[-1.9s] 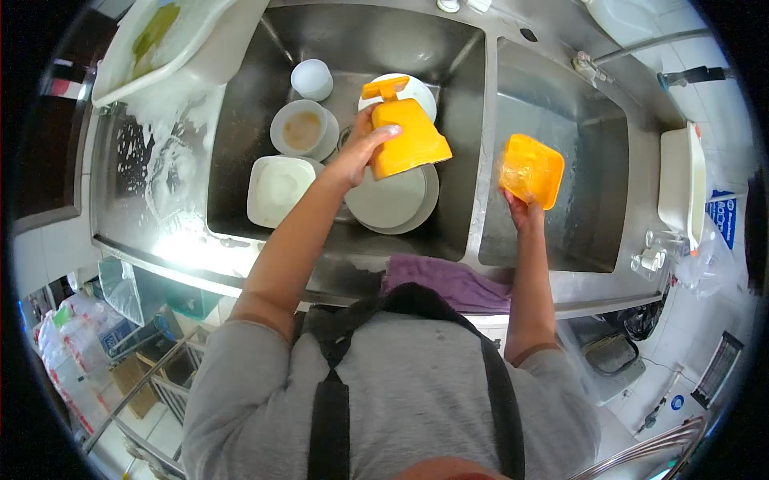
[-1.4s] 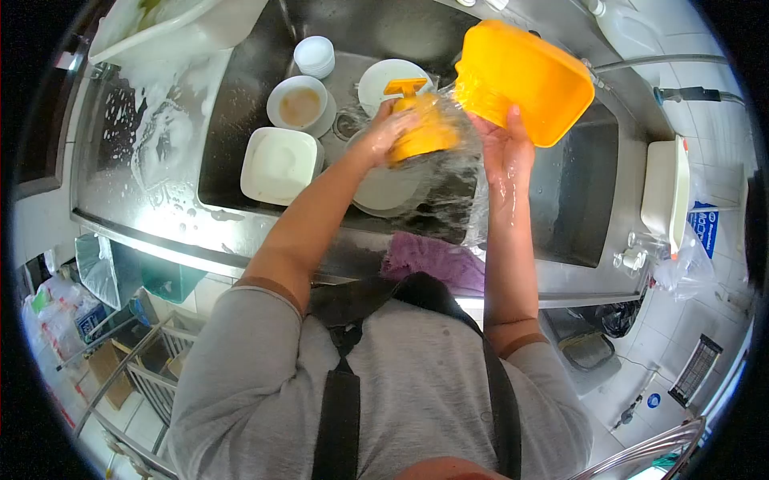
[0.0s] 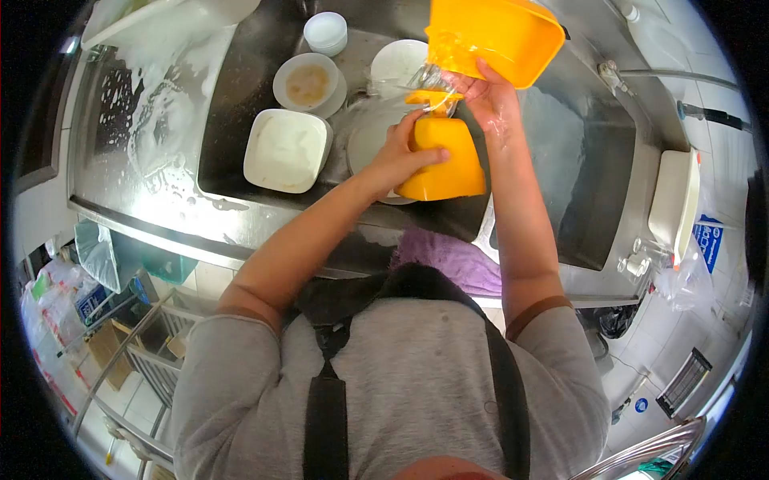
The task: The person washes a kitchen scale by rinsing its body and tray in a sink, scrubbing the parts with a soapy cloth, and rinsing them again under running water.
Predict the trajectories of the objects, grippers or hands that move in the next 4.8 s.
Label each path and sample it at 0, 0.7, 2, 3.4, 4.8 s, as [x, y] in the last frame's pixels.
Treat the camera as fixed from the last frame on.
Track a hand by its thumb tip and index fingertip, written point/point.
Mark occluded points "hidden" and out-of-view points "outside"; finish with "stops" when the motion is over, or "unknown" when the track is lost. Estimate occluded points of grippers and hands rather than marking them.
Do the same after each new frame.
yellow kitchen scale: [441, 154] [401, 121] [463, 94] [440, 138] [431, 154]
yellow plastic scale tray: [494, 36] [551, 184] [584, 180] stops
left hand: [446, 154]/[424, 114] [355, 94]/[393, 93] [430, 84]/[414, 58] [374, 78]/[394, 87] [310, 95]/[368, 89]
right hand: [481, 57]/[473, 42] [543, 187]/[541, 182] [427, 132]/[523, 98] [439, 186]/[473, 123] [462, 208]/[466, 123]

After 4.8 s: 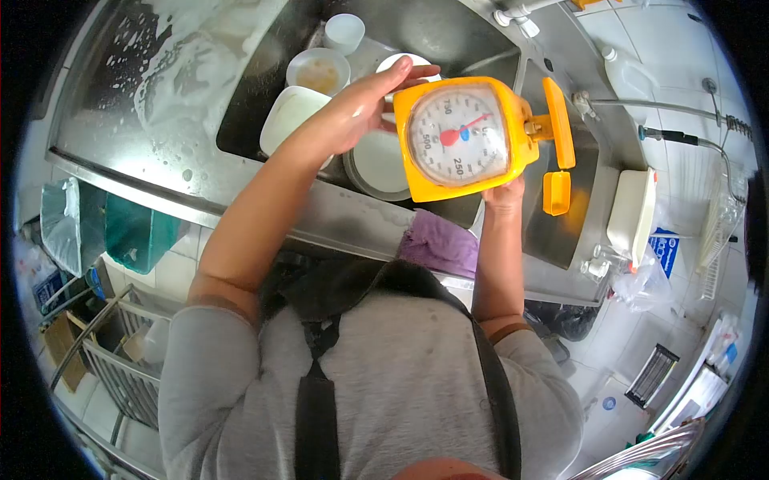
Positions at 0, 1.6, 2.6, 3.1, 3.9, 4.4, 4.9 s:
yellow kitchen scale: [469, 137] [346, 42] hidden hidden [188, 63] stops
soapy blue-white cloth: hidden hidden hidden hidden [134, 82] [146, 68] [150, 72]
left hand: [411, 65]/[434, 77] [165, 107]/[164, 97] unknown
right hand: [496, 177]/[493, 119] [384, 113]/[377, 42] unknown

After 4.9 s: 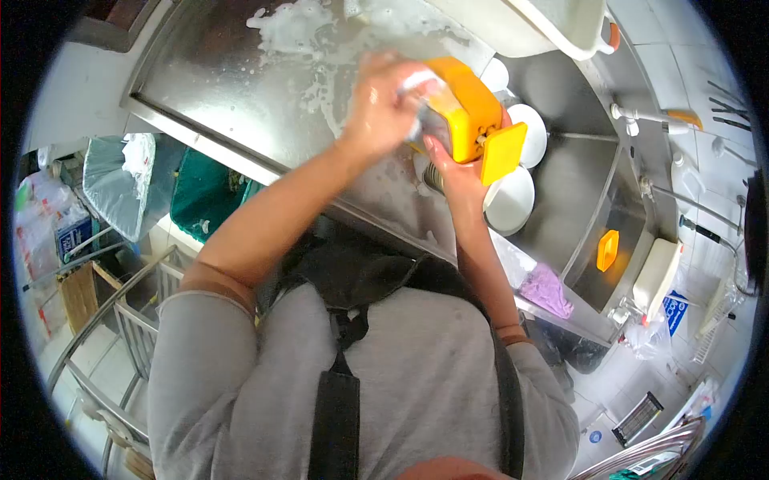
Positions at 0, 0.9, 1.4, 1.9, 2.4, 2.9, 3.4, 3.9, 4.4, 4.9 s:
yellow kitchen scale: [459, 110] [449, 114] [460, 110] [464, 113] [454, 120] [455, 122] [474, 121] [451, 125] [446, 123] [429, 117]
soapy blue-white cloth: [417, 94] [399, 86] [440, 122] [443, 118] [411, 89] [413, 87] [456, 117] [417, 81] [383, 99] [397, 90]
left hand: [431, 92]/[427, 81] [419, 92]/[424, 80] [444, 108]/[437, 97] [444, 106]/[437, 96] [437, 94]/[430, 87] [438, 95]/[433, 86] [456, 100]/[448, 90] [429, 91]/[427, 81] [410, 100]/[411, 95] [403, 93]/[407, 87]
right hand: [423, 142]/[492, 105] [425, 145]/[493, 112] [429, 144]/[490, 111] [428, 150]/[493, 118] [429, 151]/[493, 122] [426, 156]/[498, 125] [429, 160]/[485, 130] [430, 166]/[494, 131] [434, 166]/[494, 126] [414, 152]/[448, 107]

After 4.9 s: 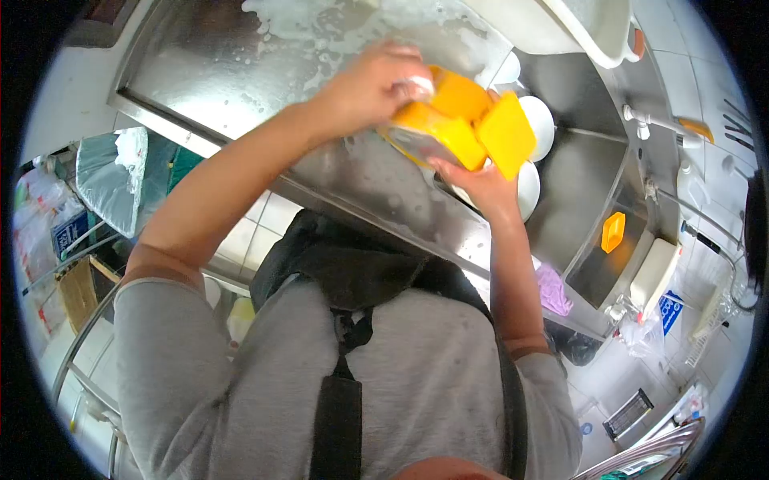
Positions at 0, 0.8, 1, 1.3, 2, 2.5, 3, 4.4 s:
yellow kitchen scale: [447, 120] [434, 117] [446, 126] [443, 126] [435, 120] [436, 130] [452, 139] [434, 129]
soapy blue-white cloth: [412, 89] [388, 112] [409, 102] [436, 69] [388, 87] [417, 68] [440, 129] [438, 60]
left hand: [419, 93]/[424, 86] [405, 115]/[405, 99] [420, 103]/[421, 93] [434, 85]/[438, 71] [409, 96]/[406, 85] [417, 62]/[419, 59] [437, 122]/[432, 105] [437, 72]/[441, 47]
right hand: [429, 159]/[467, 110] [410, 161]/[436, 118] [420, 160]/[444, 111] [424, 163]/[448, 111] [412, 150]/[450, 109] [442, 178]/[468, 115] [440, 177]/[466, 115] [435, 159]/[459, 118]

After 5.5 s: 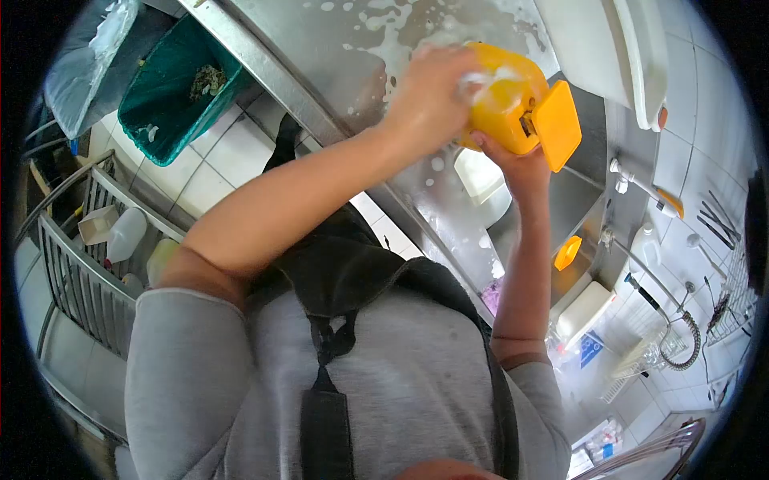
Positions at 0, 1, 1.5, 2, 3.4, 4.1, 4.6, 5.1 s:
yellow kitchen scale: [503, 100] [505, 96] [508, 98] [502, 96] [517, 103] [515, 108] [518, 97] [555, 89]
soapy blue-white cloth: [472, 84] [468, 82] [481, 80] [458, 87] [520, 65] [555, 74] [499, 55] [514, 46]
left hand: [472, 92]/[480, 78] [478, 82]/[473, 71] [487, 91]/[485, 78] [474, 78]/[472, 64] [515, 71]/[516, 60] [551, 86]/[552, 72] [507, 61]/[502, 46] [530, 54]/[535, 33]
right hand: [473, 136]/[498, 106] [476, 132]/[501, 104] [474, 136]/[500, 105] [477, 131]/[505, 101] [481, 127]/[514, 97] [486, 122]/[522, 96] [490, 120]/[530, 97] [579, 112]/[577, 92]

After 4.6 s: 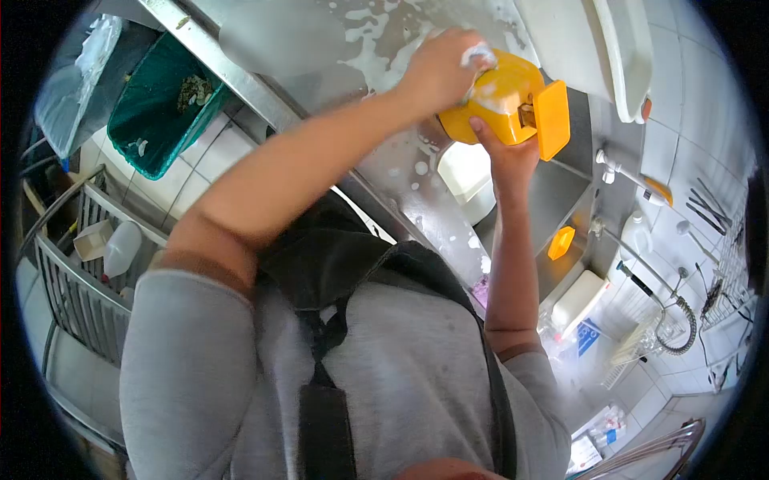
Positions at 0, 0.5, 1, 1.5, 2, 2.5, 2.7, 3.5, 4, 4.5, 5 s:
yellow kitchen scale: [496, 100] [532, 90] [536, 81] [528, 89] [519, 85] [514, 81] [492, 84] [489, 126] [498, 134] [490, 109] [490, 121]
soapy blue-white cloth: [476, 59] [488, 52] [523, 111] [510, 48] [507, 37] [491, 13] [483, 14] [534, 86] [523, 95] [531, 53] [525, 72]
left hand: [484, 65]/[479, 50] [504, 59]/[510, 37] [520, 106]/[536, 102] [509, 73]/[529, 72] [503, 80]/[524, 77] [507, 28]/[510, 13] [499, 27]/[503, 16] [530, 93]/[544, 83] [530, 90]/[529, 68] [531, 74]/[528, 55] [539, 75]/[534, 55]
right hand: [468, 123]/[509, 98] [556, 113]/[555, 91] [553, 97]/[553, 98] [546, 104]/[541, 101] [539, 102]/[530, 101] [512, 115]/[530, 110] [467, 135]/[522, 112] [444, 127]/[510, 119] [456, 139]/[524, 129] [436, 135]/[519, 129] [444, 130]/[520, 131]

